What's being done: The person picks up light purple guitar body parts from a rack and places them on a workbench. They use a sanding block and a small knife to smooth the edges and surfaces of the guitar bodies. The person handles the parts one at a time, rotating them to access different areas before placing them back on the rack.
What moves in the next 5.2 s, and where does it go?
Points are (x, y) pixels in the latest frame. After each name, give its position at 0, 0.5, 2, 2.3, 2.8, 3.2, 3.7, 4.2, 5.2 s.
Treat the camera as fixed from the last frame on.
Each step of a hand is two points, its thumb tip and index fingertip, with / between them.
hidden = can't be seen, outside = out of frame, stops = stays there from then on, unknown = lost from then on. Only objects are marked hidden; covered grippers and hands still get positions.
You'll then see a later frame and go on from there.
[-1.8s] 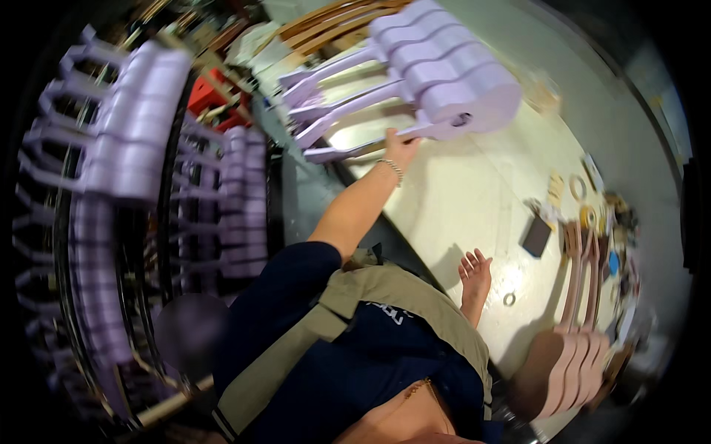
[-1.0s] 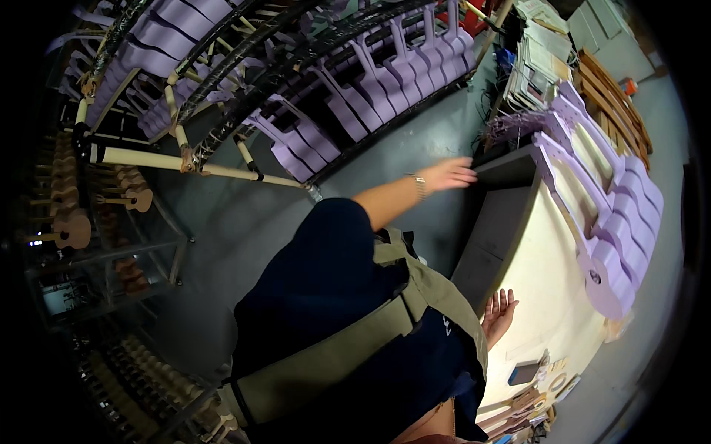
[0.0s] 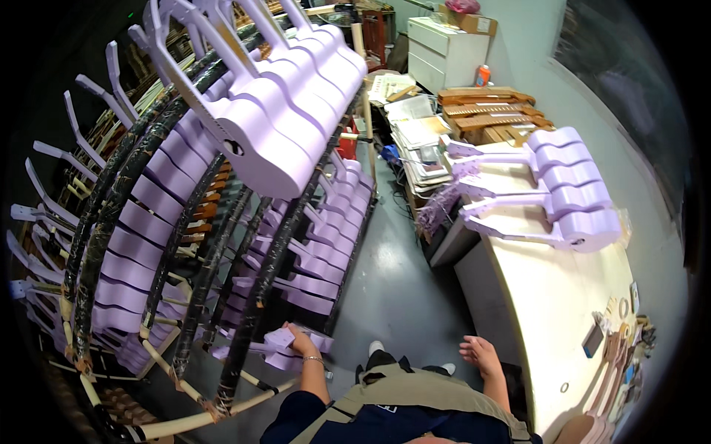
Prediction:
light purple ukulele body with neck: (291, 344) (468, 347) (586, 319) (579, 319) (582, 313) (585, 317) (574, 325) (577, 324) (608, 333)
strip of yellowish masking tape: hidden (395, 361) (551, 239) (546, 227) hidden hidden hidden hidden hidden
left hand: (289, 324)/(287, 321) (282, 389)/(304, 379) (572, 259)/(569, 253) (595, 297)/(593, 272) (574, 268)/(571, 256) (512, 242)/(513, 244) unknown
right hand: (473, 338)/(465, 338) (528, 335)/(519, 325) (573, 376)/(557, 356) (550, 370)/(551, 359) (536, 364)/(550, 354) (542, 360)/(571, 345) (557, 369)/(591, 338) (568, 368)/(575, 346) (571, 356)/(596, 346)

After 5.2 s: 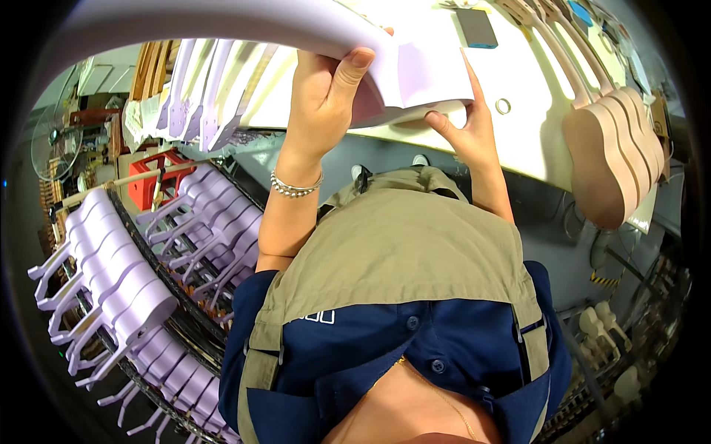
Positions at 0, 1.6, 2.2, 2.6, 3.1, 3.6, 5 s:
light purple ukulele body with neck: (389, 69) (387, 105) (363, 92) (320, 98) (330, 119) (330, 121) (362, 108)
left hand: (368, 49)/(362, 27) (352, 102)/(360, 50) (330, 97)/(326, 43) (215, 106)/(228, 94) (214, 134)/(229, 117) (216, 130)/(234, 111) (225, 133)/(228, 90)
right hand: (419, 120)/(457, 54) (416, 151)/(459, 110) (441, 126)/(480, 91) (479, 108)/(448, 90) (478, 117)/(435, 104) (480, 120)/(437, 109) (465, 127)/(448, 113)

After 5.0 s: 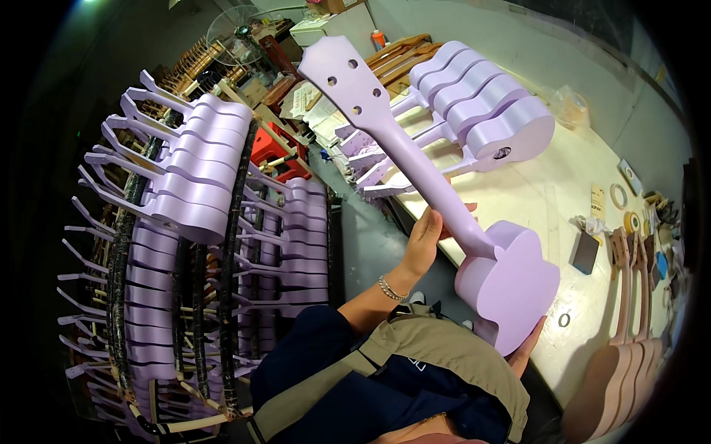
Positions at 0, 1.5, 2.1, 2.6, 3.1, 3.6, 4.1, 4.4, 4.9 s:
light purple ukulele body with neck: (489, 261) (530, 266) (525, 266) (527, 257) (541, 243) (558, 262) (561, 265) (555, 263) (553, 274)
strip of yellowish masking tape: hidden (566, 130) (583, 161) (577, 164) (573, 205) (296, 137) (293, 216) (349, 149) (374, 135)
left hand: (435, 209)/(445, 182) (572, 197)/(571, 177) (562, 200)/(557, 186) (546, 212)/(545, 206) (469, 269)/(472, 271) (296, 142)/(295, 142) (301, 218)/(299, 216) (354, 160)/(352, 159) (373, 147)/(381, 138)
right hand: (529, 318)/(524, 301) (526, 220)/(552, 181) (516, 223)/(564, 184) (564, 224)/(562, 179) (562, 192)/(575, 174) (598, 252)/(595, 219) (609, 254)/(610, 226) (598, 258)/(602, 236) (584, 261)/(623, 283)

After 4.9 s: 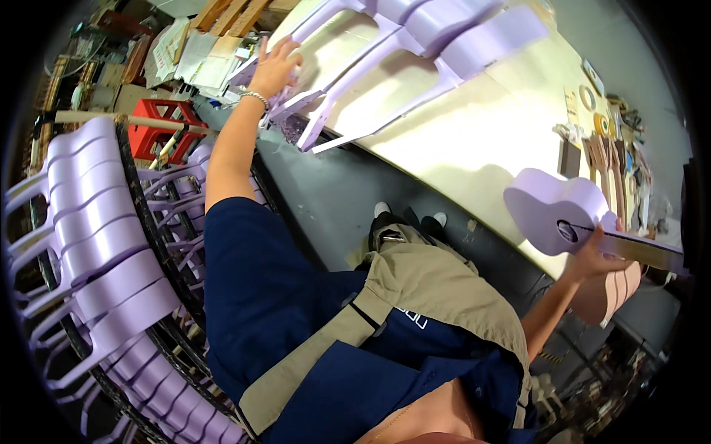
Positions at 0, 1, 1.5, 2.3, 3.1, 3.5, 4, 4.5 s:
light purple ukulele body with neck: (574, 220) (535, 232) (528, 233) (532, 222) (535, 221) (542, 220) (548, 215) (546, 213)
small knife with yellow handle: hidden (598, 175) (598, 175) (598, 175) (589, 207) (585, 184) (576, 174) (578, 189)
left hand: (291, 80)/(299, 65) (560, 188)/(550, 191) (548, 200)/(537, 183) (542, 194)/(534, 167) (546, 179)/(537, 173) (543, 170)/(544, 181) (546, 166)/(545, 182) (548, 166)/(542, 172)
right hand: (606, 218)/(635, 242) (573, 193)/(544, 179) (563, 190)/(539, 183) (579, 159)/(580, 150) (583, 201)/(583, 202) (568, 184)/(569, 178) (559, 175)/(560, 171) (561, 191)/(562, 187)

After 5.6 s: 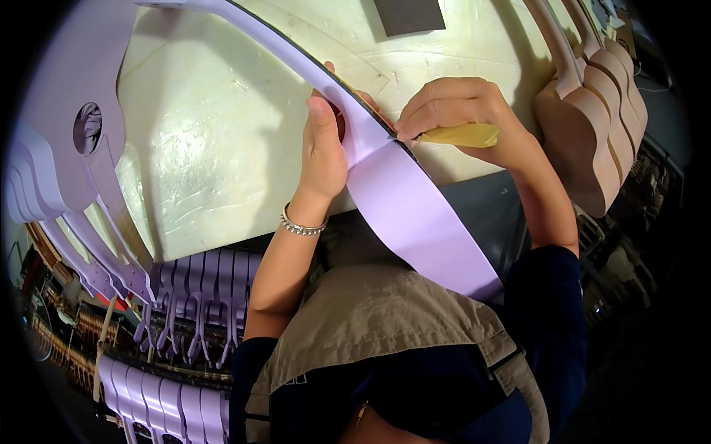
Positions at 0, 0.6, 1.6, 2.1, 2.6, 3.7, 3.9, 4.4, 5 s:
light purple ukulele body with neck: (383, 174) (385, 180) (384, 175) (388, 170) (391, 170) (365, 172) (350, 115) outside (493, 4)
dark gray and blue sanding block: (410, 16) (410, 16) (434, 124) (416, 107) (416, 105) outside (540, 17) (363, 110) (428, 95)
small knife with yellow handle: (449, 135) (489, 35) (481, 40) stops
left hand: (311, 101)/(339, 66) (387, 123)/(338, 70) (328, 87)/(341, 66) (329, 87)/(338, 66) (329, 89)/(337, 69) (339, 83)/(323, 62) outside unknown
right hand: (421, 139)/(413, 132) (472, 44)/(477, 23) (428, 141)/(421, 92) (401, 122)/(402, 76) (398, 113)/(398, 69) outside (599, 21)/outside (345, 129)/(335, 87) (412, 96)/(426, 44)

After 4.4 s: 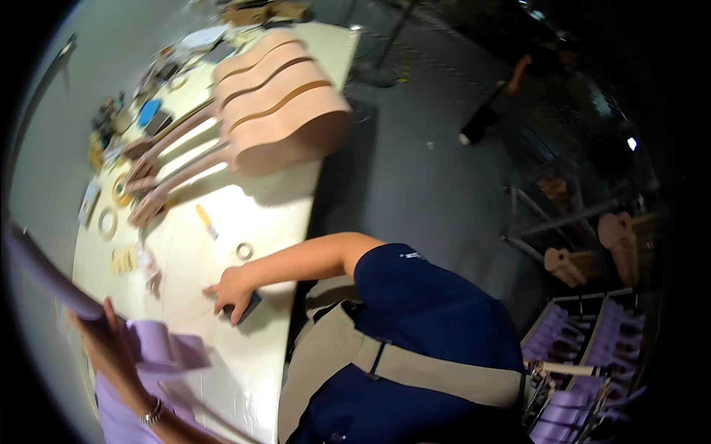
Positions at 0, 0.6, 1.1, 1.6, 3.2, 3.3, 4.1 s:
light purple ukulele body with neck: (144, 342) (139, 318) (168, 329) (163, 319) (166, 326) stops
dark gray and blue sanding block: (242, 303) (235, 269) (270, 225) (249, 257) (262, 286) (262, 286) (202, 291)
left hand: (99, 301)/(71, 298) (162, 290)/(128, 257) (197, 310)/(209, 293) (204, 319)/(190, 306) (127, 308)/(127, 304) (127, 308)/(128, 304) (125, 307)/(131, 313)
right hand: (238, 323)/(221, 313) (222, 288)/(206, 258) (248, 217)/(237, 208) (227, 251)/(220, 239) (254, 299)/(238, 272) (253, 299)/(238, 273) (181, 305)/(176, 276)

